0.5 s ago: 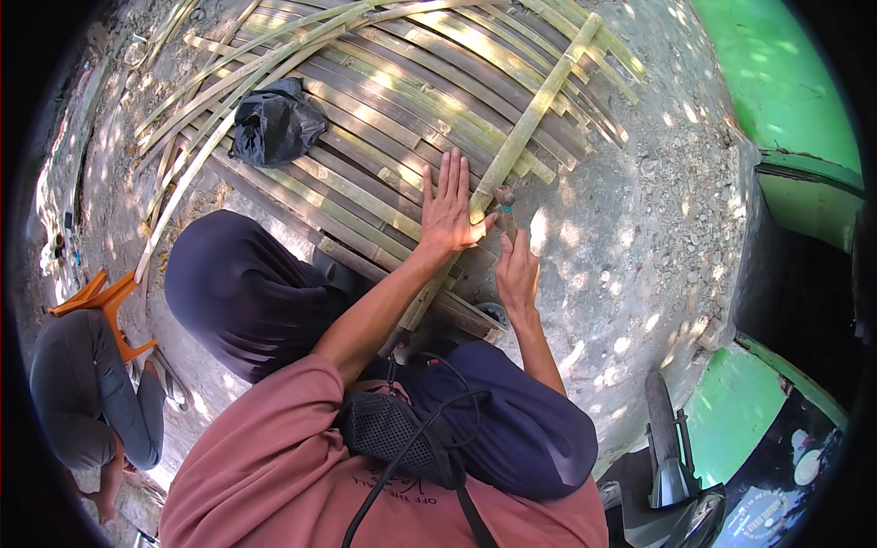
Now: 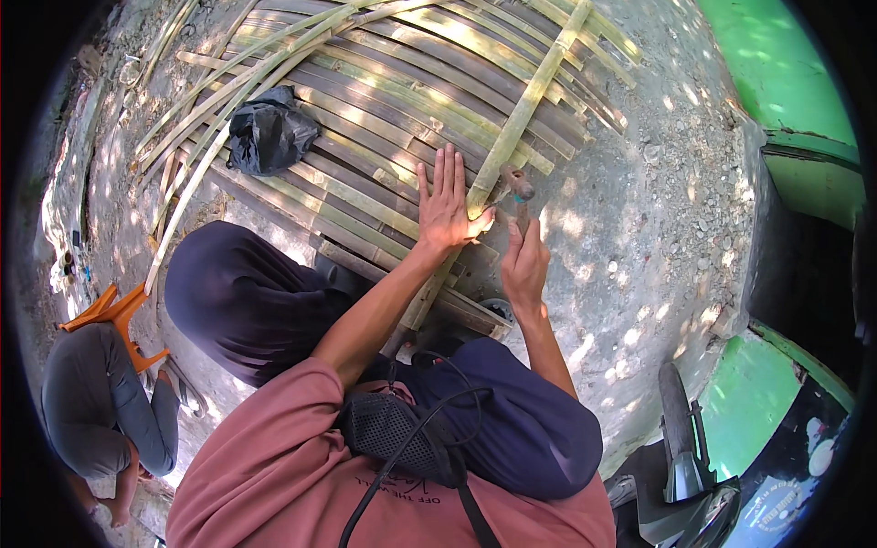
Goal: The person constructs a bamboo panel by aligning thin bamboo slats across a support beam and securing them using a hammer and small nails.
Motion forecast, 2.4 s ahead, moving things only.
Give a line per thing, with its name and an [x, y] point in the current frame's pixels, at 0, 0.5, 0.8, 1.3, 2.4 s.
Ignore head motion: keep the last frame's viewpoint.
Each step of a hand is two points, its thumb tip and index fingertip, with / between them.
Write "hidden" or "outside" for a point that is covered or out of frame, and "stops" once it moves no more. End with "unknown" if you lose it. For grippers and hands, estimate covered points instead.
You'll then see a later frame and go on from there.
hammer with teal handle: [522, 219] [532, 232] [540, 245] [544, 282] [519, 233]
left hand: [495, 212]/[455, 155] [493, 210]/[453, 153] [497, 211]/[460, 153] [460, 218]/[445, 201] [347, 279]/[367, 269]
right hand: [510, 229]/[516, 225] [520, 232]/[521, 227] [531, 242]/[527, 243] [547, 276]/[534, 281] [525, 219]/[511, 215]

